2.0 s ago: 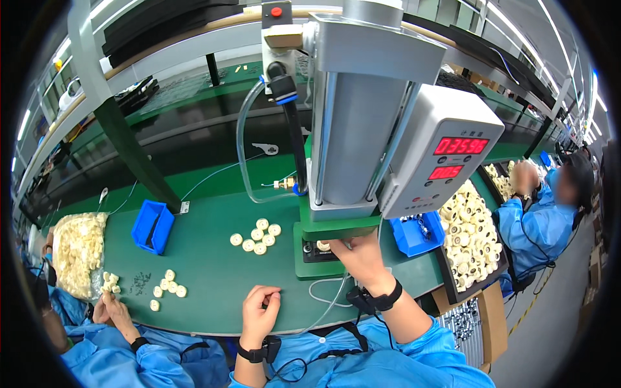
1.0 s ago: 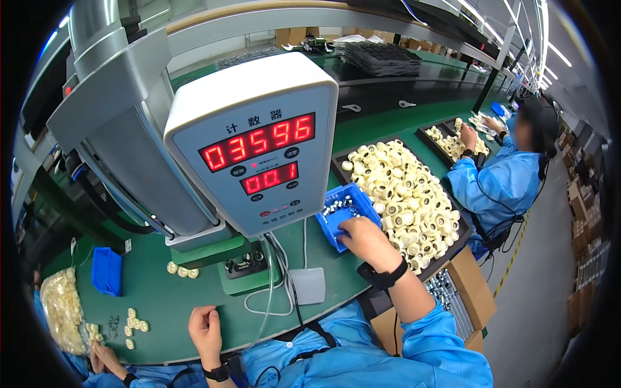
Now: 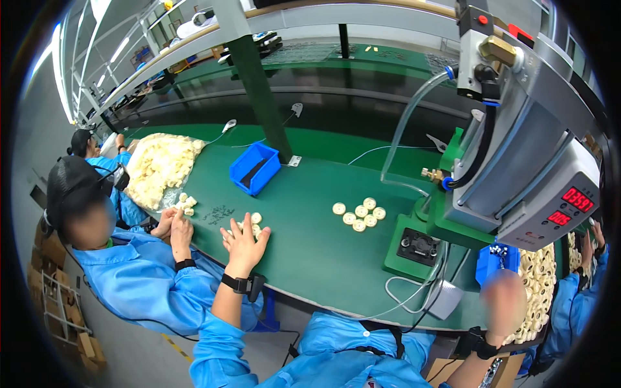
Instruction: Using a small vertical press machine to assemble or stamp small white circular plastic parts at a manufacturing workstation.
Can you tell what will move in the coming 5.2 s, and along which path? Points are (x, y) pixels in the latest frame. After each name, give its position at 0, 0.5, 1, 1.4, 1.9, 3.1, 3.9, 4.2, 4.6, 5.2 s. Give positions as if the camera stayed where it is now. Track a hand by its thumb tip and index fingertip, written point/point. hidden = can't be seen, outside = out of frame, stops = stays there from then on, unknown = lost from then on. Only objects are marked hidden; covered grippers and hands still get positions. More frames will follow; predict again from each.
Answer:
cream plastic wheel: hidden hidden hidden (329, 258) (413, 248) (369, 229) (413, 243) (418, 243) stops
cream plastic wheel: hidden hidden hidden (286, 230) (286, 230) (363, 273) hidden hidden hidden hidden
small metal bearing: hidden hidden hidden (540, 265) (481, 276) hidden (406, 307) (428, 303) (435, 295) (433, 245)
left hand: (268, 233)/(247, 216) (330, 237)/(325, 211) (321, 256)/(321, 228) (327, 264)/(323, 252) (411, 260)/(410, 242) (372, 234)/(366, 227) (409, 252)/(409, 241) (415, 252)/(418, 235) (415, 252)/(415, 231) (367, 276)/(368, 257)
right hand: (498, 278)/(500, 277) (444, 261)/(455, 244) (447, 252)/(472, 233) (527, 266)/(537, 263) (470, 284)/(481, 274) (374, 285)/(371, 267) (401, 317)/(409, 308) (422, 309)/(433, 303) (425, 301)/(451, 285) (426, 252)/(435, 239)

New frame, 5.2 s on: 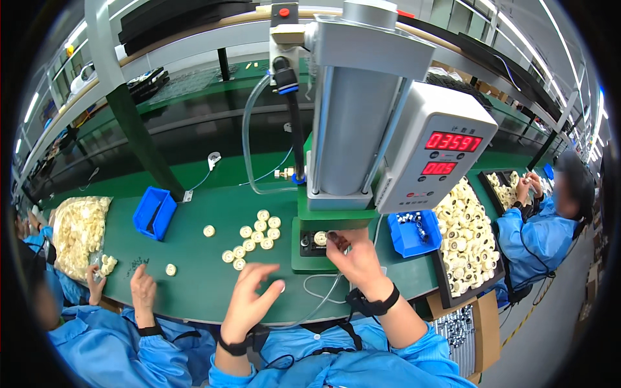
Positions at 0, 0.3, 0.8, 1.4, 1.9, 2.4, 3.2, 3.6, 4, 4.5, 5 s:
cream plastic wheel: (320, 238) (320, 238) (320, 238) hidden hidden hidden hidden hidden hidden (360, 242) hidden
cream plastic wheel: hidden (276, 288) (276, 288) (273, 285) (275, 286) (314, 251) (318, 240) stops
small metal bearing: hidden hidden hidden hidden hidden hidden (413, 231) hidden hidden hidden (466, 231)
left hand: (281, 285)/(274, 267) (238, 308)/(237, 303) (267, 297)/(261, 284) (273, 296)/(268, 278) (279, 295)/(273, 279) (320, 261)/(314, 243) (303, 251)/(296, 233) (264, 282)/(258, 273) (270, 289)/(265, 279) (220, 281)/(212, 266) (239, 279)/(233, 268)
right hand: (328, 245)/(332, 230) (320, 231)/(324, 224) (374, 284)/(375, 267) (422, 245)/(422, 243) (421, 238)/(422, 241) (415, 233)/(421, 232) (409, 233)/(414, 233) (392, 251)/(392, 253) (334, 243)/(339, 230) (358, 249)/(385, 221) (449, 240)/(467, 230)

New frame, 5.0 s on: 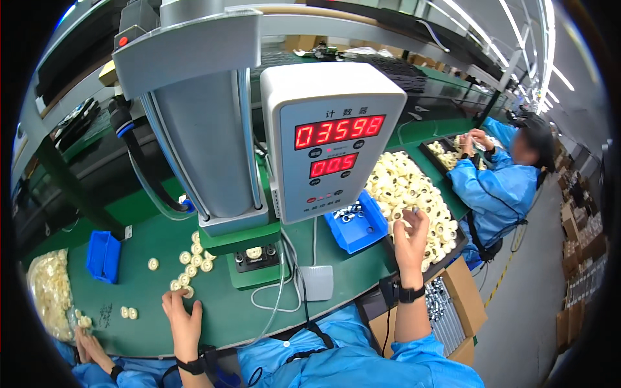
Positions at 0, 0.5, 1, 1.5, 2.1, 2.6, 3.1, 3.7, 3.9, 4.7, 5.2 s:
cream plastic wheel: (254, 252) (254, 252) (254, 252) (254, 252) (254, 252) (254, 252) hidden hidden hidden (324, 247) hidden
cream plastic wheel: (186, 291) (249, 261) (252, 251) (213, 307) (214, 305) (211, 304) (218, 305) (222, 310) (226, 311) (256, 251) (255, 252)
small metal bearing: (415, 210) (338, 273) (309, 276) hidden hidden hidden hidden hidden hidden hidden hidden
small metal bearing: hidden hidden hidden hidden hidden hidden hidden hidden (353, 231) (349, 223) (436, 205)
left hand: (195, 304)/(186, 295) (251, 272)/(238, 256) (251, 262)/(239, 244) (219, 310)/(207, 302) (221, 310)/(209, 301) (215, 310)/(204, 302) (222, 310)/(210, 301) (235, 314)/(222, 303) (240, 317)/(228, 305) (263, 260)/(255, 247) (245, 272)/(233, 247)
right hand: (398, 223)/(416, 208) (337, 276)/(342, 275) (311, 285)/(315, 278) (258, 254)/(259, 229) (292, 274)/(294, 247) (340, 269)/(340, 258) (369, 227)/(368, 228) (375, 220)/(377, 218) (361, 224)/(359, 226) (323, 257)/(348, 224) (411, 228)/(433, 210)

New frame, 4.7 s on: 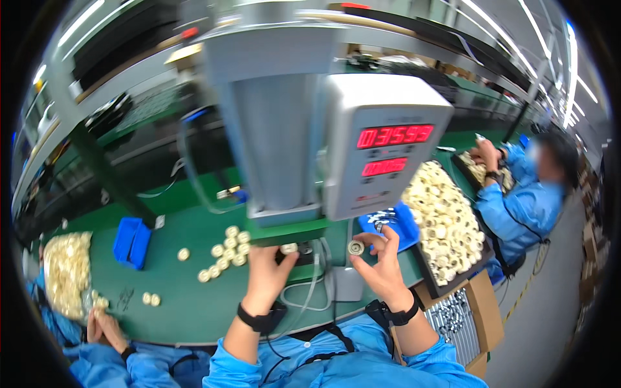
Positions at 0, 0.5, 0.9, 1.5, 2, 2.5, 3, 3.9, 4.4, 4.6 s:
cream plastic wheel: (288, 248) (287, 250) (287, 250) (287, 250) (287, 250) hidden hidden hidden (421, 213) hidden
cream plastic wheel: (204, 275) (204, 275) (204, 275) (204, 275) (204, 275) (207, 282) (227, 301) (290, 251) hidden hidden
small metal bearing: (380, 226) (462, 212) (332, 269) hidden hidden hidden hidden hidden hidden hidden
left hand: (294, 258)/(287, 245) (274, 269)/(264, 244) (229, 309)/(226, 304) (241, 310)/(241, 307) (200, 310)/(193, 301) (210, 288)/(204, 279) (231, 304)/(222, 297) (288, 267)/(274, 245) (223, 316)/(216, 306) (225, 316)/(216, 304)
right hand: (353, 258)/(379, 227) (438, 234)/(460, 217) (333, 271)/(340, 267) (291, 241)/(296, 230) (357, 295)/(359, 270) (394, 245)/(394, 239) (379, 227)/(381, 224) (314, 257)/(316, 245) (389, 221)/(418, 200) (416, 215)/(434, 202)

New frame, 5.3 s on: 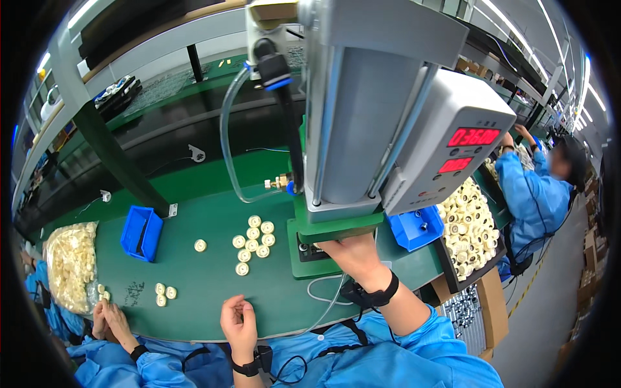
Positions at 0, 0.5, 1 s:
right hand: (319, 236)/(318, 224) (372, 287)/(374, 266) (376, 291)/(383, 271)

